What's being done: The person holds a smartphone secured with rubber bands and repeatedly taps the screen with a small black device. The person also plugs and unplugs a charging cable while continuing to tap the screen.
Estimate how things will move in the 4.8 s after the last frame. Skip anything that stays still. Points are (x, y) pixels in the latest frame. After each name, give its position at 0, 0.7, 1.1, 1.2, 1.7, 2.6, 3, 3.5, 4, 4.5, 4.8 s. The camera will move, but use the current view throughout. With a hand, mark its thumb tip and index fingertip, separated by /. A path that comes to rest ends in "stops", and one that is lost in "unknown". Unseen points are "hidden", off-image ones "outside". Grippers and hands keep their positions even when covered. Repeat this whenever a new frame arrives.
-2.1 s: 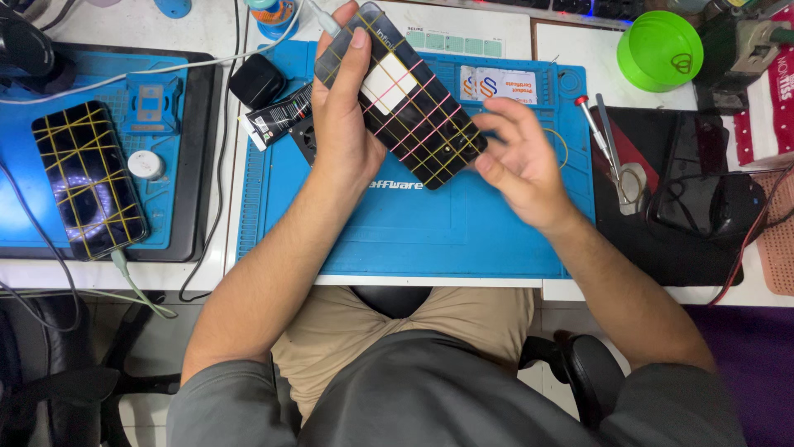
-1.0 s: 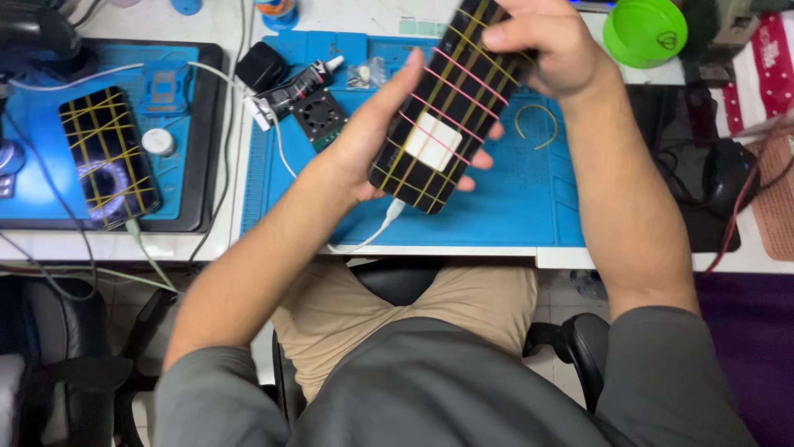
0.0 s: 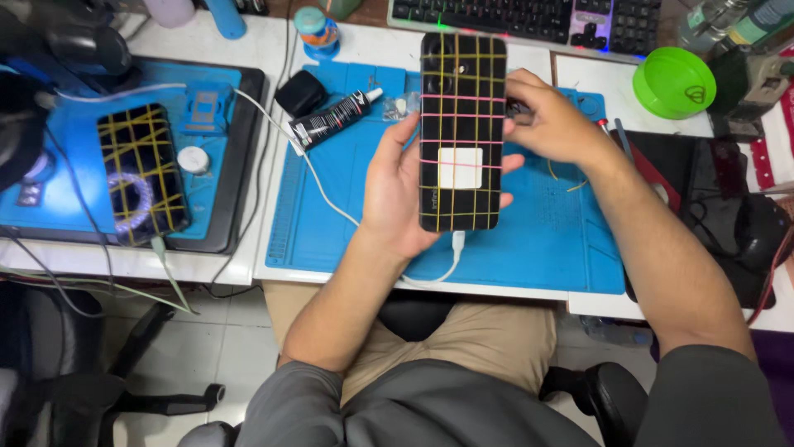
black smartphone with yellow and pink rubber bands: (463, 132) (473, 127) (471, 118) (478, 126) (512, 121) (475, 110) (481, 111) (487, 114) (481, 114) (481, 116) (505, 128)
small black square device: (519, 112) (515, 162) hidden hidden hidden hidden hidden hidden hidden (516, 155) hidden
left hand: (407, 111)/(485, 104) (429, 119)/(492, 109) (482, 139)/(432, 91) (466, 141)/(442, 94) (466, 144)/(470, 96) (434, 136)/(428, 94) (434, 137)/(430, 96) (444, 144)/(441, 98) (439, 143)/(434, 97) (436, 142)/(432, 96) (460, 154)/(466, 115)
right hand: (490, 123)/(476, 88) (490, 176)/(471, 131) (525, 158)/(483, 98) (512, 165)/(483, 104) (522, 132)/(509, 98) (507, 172)/(522, 116) (510, 177)/(528, 118) (464, 215)/(472, 157) (461, 223)/(456, 188) (489, 205)/(496, 167) (509, 161)/(550, 91)

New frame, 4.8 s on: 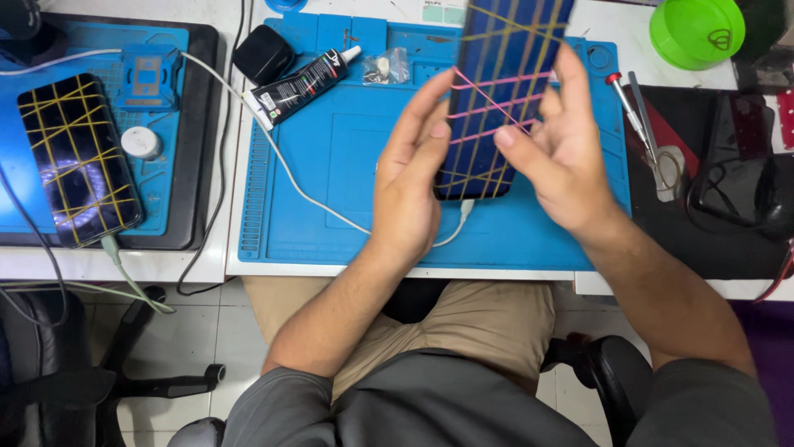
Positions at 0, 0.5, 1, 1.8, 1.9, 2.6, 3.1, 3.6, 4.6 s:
black smartphone with yellow and pink rubber bands: (499, 92) (502, 98) (501, 97) (517, 98) (517, 99) (516, 101) (515, 101) stops
left hand: (444, 127)/(450, 76) (444, 129)/(447, 77) (441, 124)/(447, 75) (460, 142)/(465, 86) (459, 141)/(464, 86) (458, 139)/(461, 87) (456, 138)/(458, 84) (450, 134)/(451, 83) (448, 137)/(451, 87)
right hand: (504, 133)/(555, 41) (464, 170)/(554, 42) (491, 162)/(554, 36) (489, 138)/(557, 38) (483, 145)/(559, 36) (477, 163)/(564, 30) (486, 157)/(561, 34) (516, 158)/(560, 32) (554, 146)/(554, 36)

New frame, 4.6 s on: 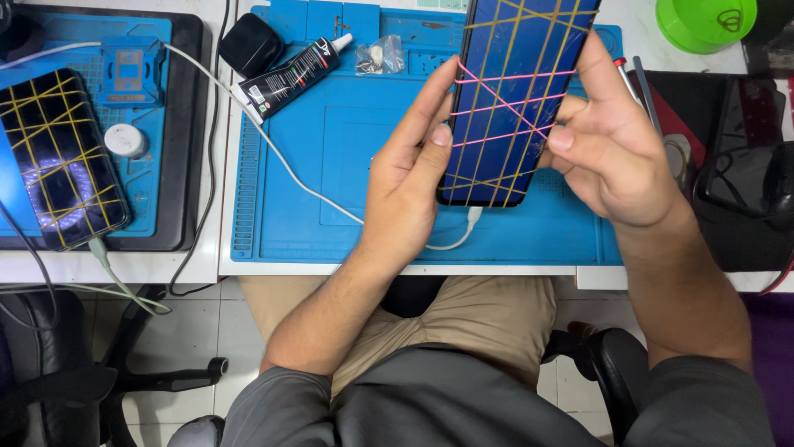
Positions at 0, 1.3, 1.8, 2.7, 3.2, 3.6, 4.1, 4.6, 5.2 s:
black smartphone with yellow and pink rubber bands: (512, 94) (518, 111) (517, 108) (514, 111) stops
left hand: (446, 128)/(449, 75) (450, 124)/(498, 106) (437, 118)/(508, 112) (434, 120)/(503, 110) (433, 124)/(499, 115) (434, 128)/(504, 118) (434, 122)/(510, 121) (437, 122)/(501, 110) (421, 117)/(501, 104)
right hand: (557, 136)/(558, 19) (503, 147)/(555, 39) (528, 141)/(608, 20) (536, 152)/(667, 37) (505, 204)/(514, 142) (513, 203)/(532, 128) (528, 211)/(564, 127) (492, 211)/(536, 115) (500, 208)/(545, 112)

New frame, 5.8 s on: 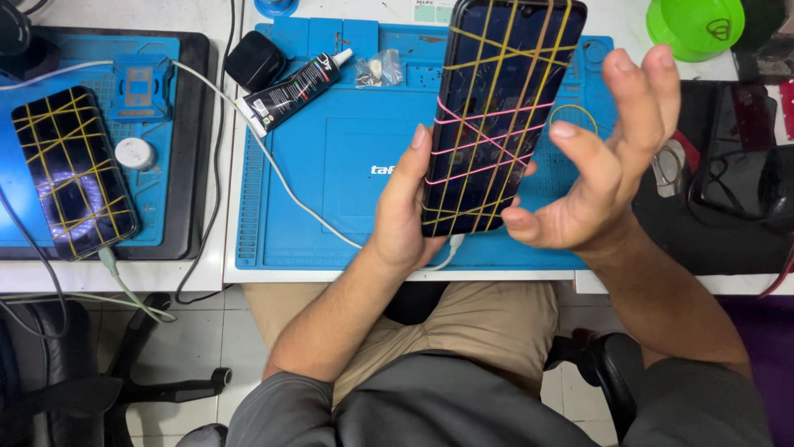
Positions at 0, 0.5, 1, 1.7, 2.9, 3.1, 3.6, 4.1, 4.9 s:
black smartphone with yellow and pink rubber bands: (498, 114) (465, 110) (487, 111) (488, 112) (493, 117) (492, 116) (490, 114) (489, 115) (484, 112)
left hand: (419, 129)/(495, 120) (394, 114)/(483, 111) (409, 130)/(477, 128) (409, 128)/(481, 124) (413, 129)/(497, 128) (413, 129)/(489, 129) (413, 134)/(479, 132) (414, 135)/(485, 131) (398, 136)/(475, 123)
right hand: (507, 207)/(561, 117) (529, 223)/(532, 155) (481, 264)/(466, 207) (482, 244)/(474, 187) (521, 205)/(555, 121) (511, 229)/(516, 163) (516, 253)/(505, 205) (514, 240)/(503, 190) (501, 221)/(555, 139)

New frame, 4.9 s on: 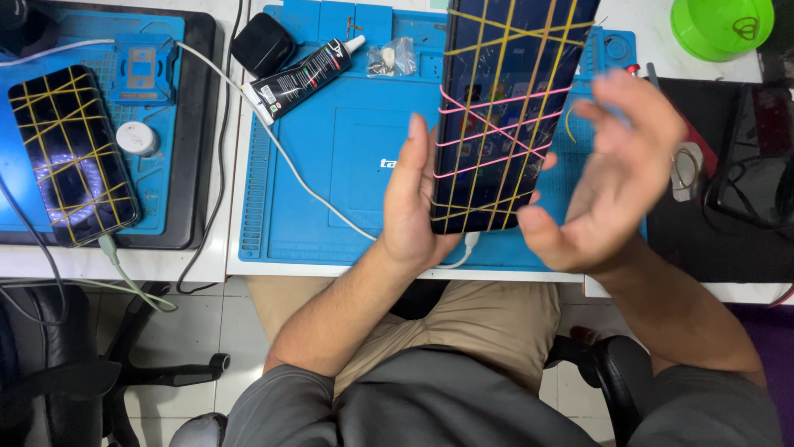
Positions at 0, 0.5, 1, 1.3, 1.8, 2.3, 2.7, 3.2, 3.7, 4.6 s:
black smartphone with yellow and pink rubber bands: (505, 99) (507, 98) (519, 108) (534, 119) (504, 102) (503, 101) (513, 107) (543, 125) (540, 126) (550, 130)
left hand: (412, 123)/(494, 111) (409, 119)/(501, 115) (415, 123)/(511, 118) (437, 128)/(515, 119) (409, 122)/(506, 117) (413, 121)/(509, 122) (431, 124)/(504, 115) (454, 128)/(532, 130) (448, 125)/(529, 122) (459, 129)/(532, 129)
right hand: (520, 218)/(587, 133) (511, 187)/(624, 62) (521, 189)/(646, 47) (528, 160)/(646, 41) (491, 218)/(596, 56) (514, 200)/(581, 60) (527, 177)/(615, 45) (565, 136)/(646, 12) (573, 132)/(643, 16) (554, 132)/(644, 12)

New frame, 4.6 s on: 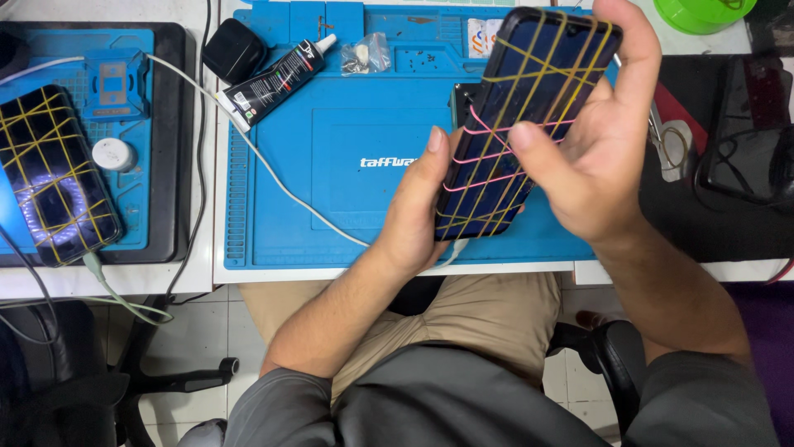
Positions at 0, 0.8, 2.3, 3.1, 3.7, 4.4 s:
black smartphone with yellow and pink rubber bands: (524, 123) (519, 123) (484, 105) (517, 127) (480, 93) (462, 53)
left hand: (434, 126)/(509, 123) (431, 128)/(507, 125) (402, 128)/(474, 113) (437, 137)/(502, 130) (428, 74)/(490, 93) (393, 68)/(464, 66)
right hand: (525, 125)/outside (526, 131)/(601, 2) (475, 186)/(543, 58) (520, 133)/(596, 8) (541, 61)/outside (489, 154)/(520, 79)

